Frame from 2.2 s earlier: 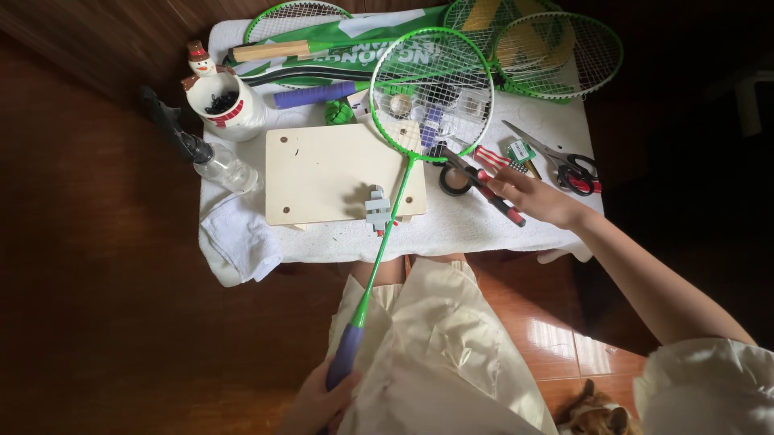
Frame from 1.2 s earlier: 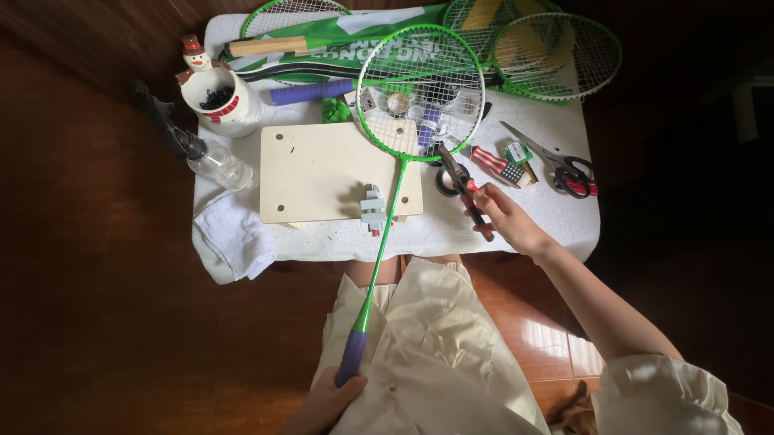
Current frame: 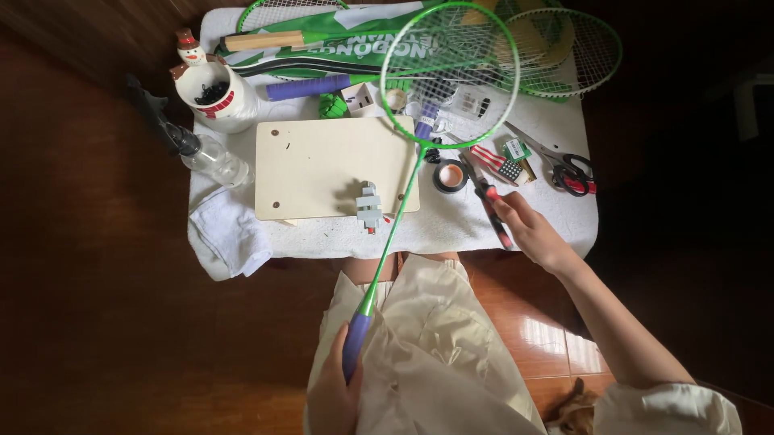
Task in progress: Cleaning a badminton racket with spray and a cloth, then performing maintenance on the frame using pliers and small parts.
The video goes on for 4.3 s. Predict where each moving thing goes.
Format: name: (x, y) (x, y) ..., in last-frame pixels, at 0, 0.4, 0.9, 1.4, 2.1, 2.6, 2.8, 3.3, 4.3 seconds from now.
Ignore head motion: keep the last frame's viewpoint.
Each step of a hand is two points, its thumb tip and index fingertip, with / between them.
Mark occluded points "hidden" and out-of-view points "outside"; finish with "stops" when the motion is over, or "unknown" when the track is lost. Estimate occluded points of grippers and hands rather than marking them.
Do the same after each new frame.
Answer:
green badminton racket with purple grip: (410, 184) (404, 184) (400, 188) (399, 190) (340, 168) (286, 201) (267, 212) (275, 200) (271, 198)
red and black pliers: (486, 198) (468, 187) (462, 186) (461, 186) (488, 199) (502, 185) (486, 164) (471, 145) (477, 138)
left hand: (359, 362)/(342, 325) (358, 363)/(338, 327) (361, 377)/(341, 338) (357, 379)/(340, 338) (259, 367)/(246, 341) unknown
right hand: (501, 204)/(496, 213) (481, 192)/(478, 200) (470, 189)/(470, 202) (471, 190)/(466, 202) (519, 212)/(505, 217) (531, 184)/(509, 186) (514, 166)/(497, 163) (485, 138)/(480, 151) (481, 129)/(481, 149)

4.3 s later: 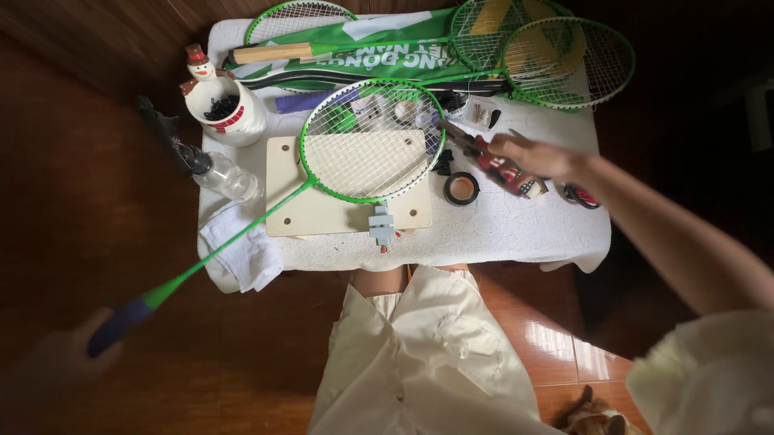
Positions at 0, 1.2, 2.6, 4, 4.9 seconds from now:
green badminton racket with purple grip: (276, 208) (434, 154) (399, 191) (455, 151) (408, 171)
red and black pliers: (481, 153) (540, 223) stops
left hand: (120, 350)/(109, 318) (431, 355)/(435, 348) (409, 361)/(403, 369) (403, 339)/(386, 317) (438, 347)/(429, 346)
right hand: (486, 144)/(485, 161) (459, 216)/(462, 196) (363, 104)/(352, 73) (487, 28)/outside (381, 67)/(383, 40)

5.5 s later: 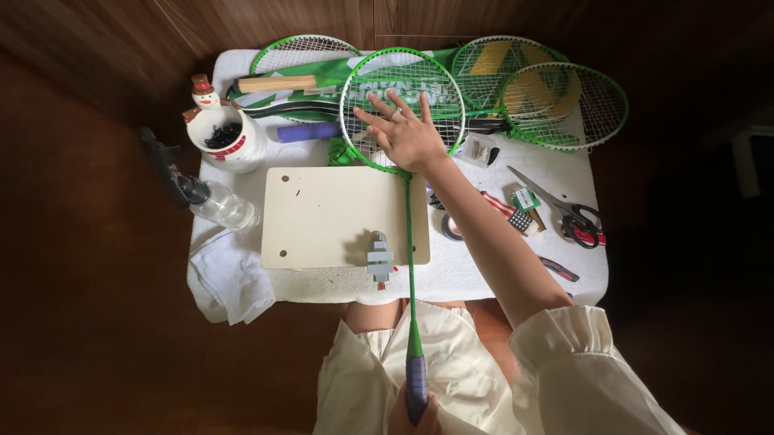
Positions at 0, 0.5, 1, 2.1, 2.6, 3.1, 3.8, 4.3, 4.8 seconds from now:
green badminton racket with purple grip: (409, 217) (409, 214) (407, 151) (400, 170) (428, 177) (411, 203) (383, 199) (402, 193) (407, 210)
green nail polish bottle: (525, 199) (525, 199) (525, 199) (525, 199) (525, 199) (525, 199) (525, 199) (538, 199) (486, 311)
gold nail polish cap with brush: (538, 220) (538, 220) (538, 220) (538, 220) (538, 220) (538, 220) (526, 214) (548, 209) (481, 262)
left hand: (436, 402)/(419, 375) (435, 398)/(429, 390) (429, 323)/(421, 321) (430, 316)/(426, 305) (429, 352)/(422, 344) (402, 334)/(400, 323) (408, 326)/(405, 343) (421, 322)/(419, 313) (419, 322)/(391, 281)
right hand: (372, 131)/(357, 111) (372, 131)/(356, 109) (499, 212)/(492, 189) (462, 282)/(447, 266) (431, 310)/(417, 280) (399, 311)/(388, 273) (529, 217)/(529, 209) (544, 215)/(548, 212) (487, 255)/(488, 239)

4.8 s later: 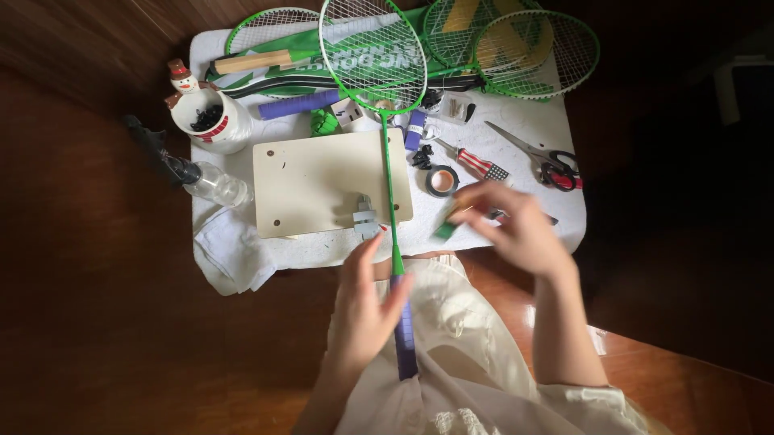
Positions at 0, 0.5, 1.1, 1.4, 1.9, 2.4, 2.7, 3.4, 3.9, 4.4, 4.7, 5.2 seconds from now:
green nail polish bottle: (445, 230) (421, 267) (424, 279) (415, 274) (409, 273) (400, 262) (401, 263) (408, 251) (378, 217) (325, 176) stops
gold nail polish cap with brush: (460, 209) (431, 236) (439, 248) (429, 242) (424, 243) (417, 229) (417, 228) (431, 194) (460, 159) (509, 167) (549, 178) (559, 177)
left hand: (409, 274)/(380, 238) (438, 270)/(437, 269) (438, 277)/(432, 258) (432, 270)/(424, 247) (428, 265)/(413, 243) (422, 250)/(405, 231) (426, 251)/(410, 232) (428, 247)/(410, 230) (392, 219)/(376, 196) (341, 181)/(321, 173) (321, 213)/(305, 208) (406, 244)/(406, 246)
right hand: (469, 206)/(469, 192) (435, 237)/(420, 230) (440, 265)/(423, 197) (429, 260)/(415, 196) (429, 249)/(418, 221) (423, 243)/(406, 198) (424, 239)/(413, 187) (430, 209)/(430, 166) (460, 162)/(462, 140) (511, 168)/(512, 156) (553, 180)/(554, 170) (571, 175)/(568, 168)

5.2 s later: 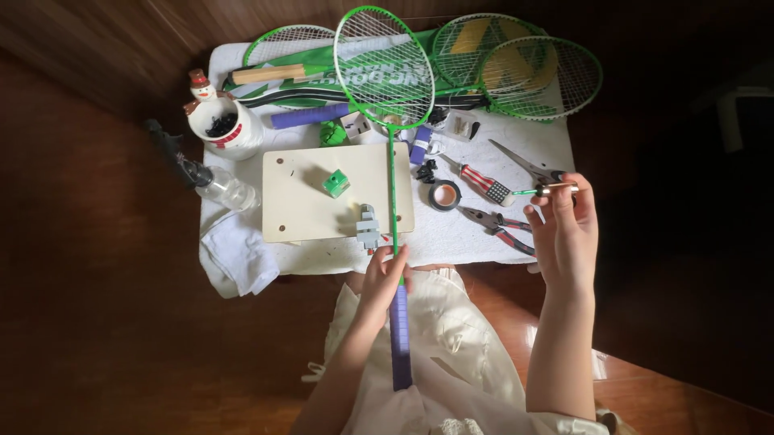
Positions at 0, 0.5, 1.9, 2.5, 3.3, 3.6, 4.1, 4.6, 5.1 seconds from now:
green badminton racket with purple grip: (393, 175) (423, 167) (406, 182) stops
gold nail polish cap with brush: (555, 190) (536, 181) (434, 207) (431, 207) (431, 192) (435, 198) (430, 195) (426, 201) (445, 202)
left hand: (405, 251)/(406, 253) (411, 269)/(417, 277) (401, 283)/(410, 302) stops
right hand: (567, 189)/(565, 182) (533, 191)/(544, 173) (425, 211)/(445, 210) (425, 211)/(443, 211) (425, 199)/(445, 195) (426, 203)/(444, 201) (424, 200)/(439, 195) (422, 204)/(435, 199) (430, 212)/(450, 208)

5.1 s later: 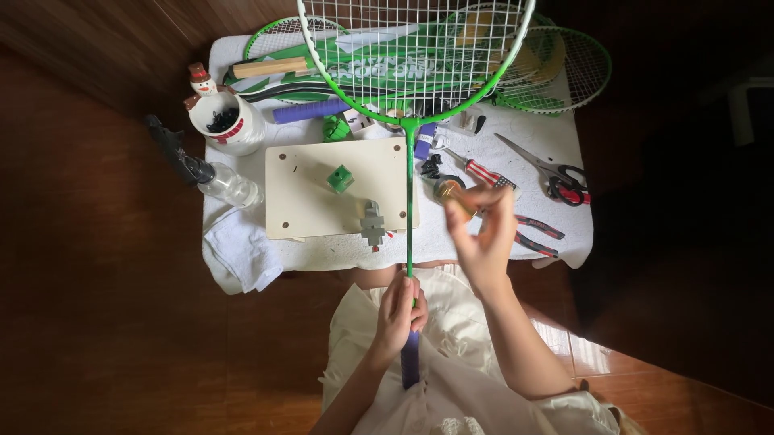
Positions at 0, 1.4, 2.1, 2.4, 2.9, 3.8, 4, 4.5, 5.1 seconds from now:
green badminton racket with purple grip: (410, 176) (408, 176) (339, 190) (321, 198) (327, 196) (381, 172) (409, 171) (419, 174) (415, 173)
gold nail polish cap with brush: (455, 196) (451, 176) (376, 159) (335, 162) (336, 162) (436, 122) (492, 143) (457, 187) (466, 169)
left hand: (406, 279)/(414, 297) (406, 280)/(415, 296) (368, 291)/(386, 303) (358, 292)/(376, 304) (360, 290)/(378, 303) (394, 274)/(409, 286) (409, 272)/(423, 286) (415, 275)/(428, 289) (414, 276)/(427, 288)
right hand: (440, 207)/(460, 202) (461, 175)/(463, 182) (382, 159)/(375, 127) (350, 168)/(324, 138) (356, 166)/(319, 139) (438, 133)/(435, 118) (491, 148)/(492, 140) (451, 193)/(469, 187) (464, 174)/(478, 163)

